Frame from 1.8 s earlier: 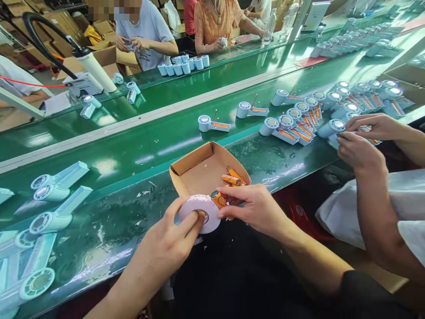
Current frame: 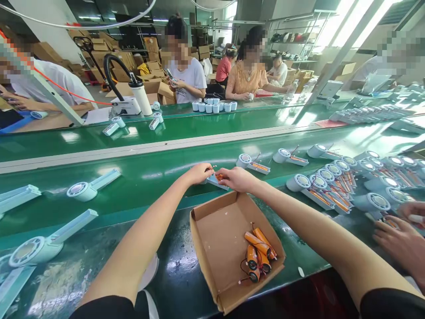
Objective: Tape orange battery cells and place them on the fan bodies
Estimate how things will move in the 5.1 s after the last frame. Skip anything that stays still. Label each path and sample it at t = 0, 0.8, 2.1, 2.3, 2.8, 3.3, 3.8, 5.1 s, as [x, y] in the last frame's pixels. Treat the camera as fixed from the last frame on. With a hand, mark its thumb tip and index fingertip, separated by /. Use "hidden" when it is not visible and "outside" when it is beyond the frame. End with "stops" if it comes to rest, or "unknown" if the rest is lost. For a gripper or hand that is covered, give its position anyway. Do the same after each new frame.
white tape roll: [149, 270] [149, 270] [149, 270] [149, 270] [149, 270] [150, 276] [160, 296] [173, 308]
orange battery cell: [220, 177] [230, 177] [255, 156] stops
orange battery cell: hidden hidden outside outside outside outside outside [363, 244]
light blue fan body: [214, 180] [221, 177] [260, 170] stops
left hand: [212, 172]/[210, 176] [222, 169]/[218, 169] [203, 318]/[215, 310] outside outside [141, 307]/[151, 290] outside outside
right hand: [220, 180]/[215, 175] [224, 178]/[228, 179] [254, 301]/[249, 281] outside/[262, 299] outside outside outside [372, 252]/[363, 235]

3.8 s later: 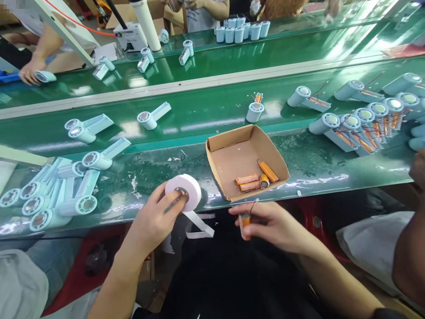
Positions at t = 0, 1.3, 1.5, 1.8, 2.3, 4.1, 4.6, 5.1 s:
white tape roll: [183, 192] [192, 205] [172, 188] [172, 188] [172, 188] hidden hidden hidden
orange battery cell: [245, 226] [374, 146] [331, 159] [342, 165] [258, 83] [322, 48] stops
light blue fan body: [152, 116] [152, 116] [152, 116] [177, 103] [228, 104] [288, 58] stops
left hand: [173, 206]/[191, 199] [189, 220]/[196, 215] [166, 163]/[167, 158] [178, 114]/[179, 113] [218, 119]/[219, 117] unknown
right hand: [238, 233]/[228, 217] [381, 147]/[379, 138] [338, 156]/[338, 147] [340, 166]/[339, 156] [246, 99]/[244, 94] [218, 185]/[210, 164] unknown

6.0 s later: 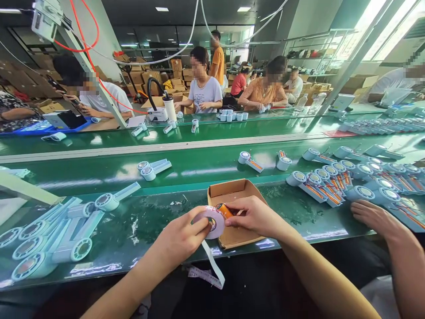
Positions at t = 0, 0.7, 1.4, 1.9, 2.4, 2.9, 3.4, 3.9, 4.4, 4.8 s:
white tape roll: [209, 222] [177, 228] [177, 217] [177, 217] [177, 217] [177, 217] [177, 217] [177, 217] [171, 227] [170, 221]
orange battery cell: [225, 213] [256, 187] [216, 271] [255, 220] [288, 176] [226, 163] [221, 170] [226, 164] stops
light blue fan body: [154, 170] [154, 170] [154, 170] [171, 164] [215, 163] [219, 166] [217, 168] [220, 164] stops
left hand: [203, 228]/[209, 227] [177, 246]/[185, 234] [208, 269]/[210, 270] [170, 174]/[173, 173] [196, 173]/[205, 172] [216, 167]/[216, 170] [223, 167]/[220, 165] [198, 186]/[199, 182] [168, 242]/[172, 231] [167, 236]/[173, 230]
right hand: [223, 222]/[220, 216] [250, 194]/[252, 179] [211, 318]/[208, 292] unknown

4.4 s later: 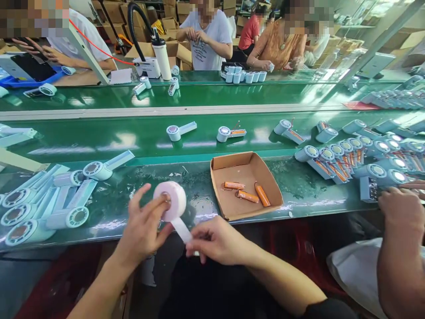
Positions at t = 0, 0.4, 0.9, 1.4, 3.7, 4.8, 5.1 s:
white tape roll: [170, 200] [169, 194] [202, 201] [210, 211] hidden [178, 193] [172, 194]
orange battery cell: [233, 185] [232, 186] [239, 188] [248, 190] [236, 132] [235, 126] [249, 129]
light blue fan body: [180, 131] [180, 131] [180, 131] [180, 131] [228, 137] [227, 129] [242, 133]
left hand: [168, 214]/[171, 204] [166, 208]/[172, 203] [189, 209]/[205, 205] [191, 220]/[208, 217] [230, 137]/[227, 133] [221, 144]/[221, 137] [168, 206]/[173, 198]
right hand: [178, 255]/[178, 253] [232, 190]/[230, 185] [233, 196]/[225, 177] [248, 193]/[238, 173] [230, 141]/[226, 134] [255, 151]/[247, 150] [263, 207]/[255, 207]

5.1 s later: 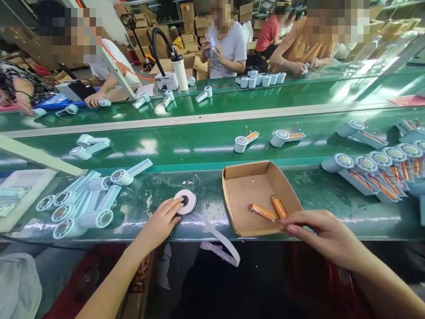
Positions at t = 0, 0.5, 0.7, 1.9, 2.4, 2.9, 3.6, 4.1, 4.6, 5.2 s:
white tape roll: [185, 202] [182, 218] [205, 219] [228, 223] [232, 234] [235, 243] [230, 237] [185, 202] stops
orange battery cell: [263, 213] [261, 211] [260, 210] [249, 217] [248, 224] [254, 236] [269, 218] [306, 203] [337, 191] [241, 138]
light blue fan body: [129, 174] [129, 174] [129, 174] [129, 174] [129, 174] [129, 174] [129, 174] [128, 176] [187, 146] [232, 146]
left hand: [181, 214]/[186, 207] [174, 231]/[186, 224] [194, 231]/[208, 225] [218, 235]/[235, 233] [224, 244]/[234, 241] [222, 250]/[237, 252] [227, 245]/[238, 247] [148, 187]/[145, 177] [190, 150]/[190, 155] [229, 144]/[229, 148]
right hand: [282, 228]/[272, 225] [238, 228]/[238, 218] [258, 212]/[260, 212] [248, 221]/[241, 202] [247, 234]/[237, 217] [253, 248]/[241, 233] [283, 212]/[282, 200] unknown

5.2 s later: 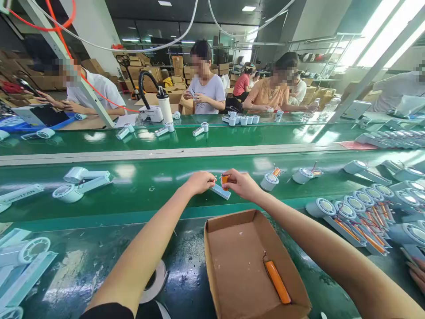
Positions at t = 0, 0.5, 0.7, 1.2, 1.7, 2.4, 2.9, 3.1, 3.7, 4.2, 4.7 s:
white tape roll: [153, 280] [152, 280] [152, 279] [151, 279] [125, 298] outside outside outside [152, 296] stops
orange battery cell: [225, 181] [224, 188] [224, 188] [257, 193] stops
orange battery cell: [277, 281] [277, 281] [277, 281] [277, 281] [277, 281] outside outside outside [353, 315] [300, 220] [224, 179]
light blue fan body: [216, 189] [216, 187] [218, 187] [249, 189] stops
light blue fan body: [80, 189] [80, 189] [80, 189] [80, 189] [80, 189] [80, 189] [80, 189] [80, 189] [110, 195] [200, 183] [215, 187]
left hand: [213, 183]/[213, 187] [220, 178]/[217, 184] [225, 180]/[220, 179] [143, 301]/[154, 277] [123, 318]/[129, 312] outside outside outside [124, 202]/[128, 199] [191, 183]/[196, 185] [209, 180]/[211, 182]
right hand: [223, 186]/[219, 179] [219, 195]/[220, 190] [215, 192]/[223, 191] outside outside [249, 318]/[235, 279] outside/[224, 287] [269, 315]/[260, 272] [351, 306]/[356, 285] [300, 222]/[300, 205] [224, 181]/[220, 177]

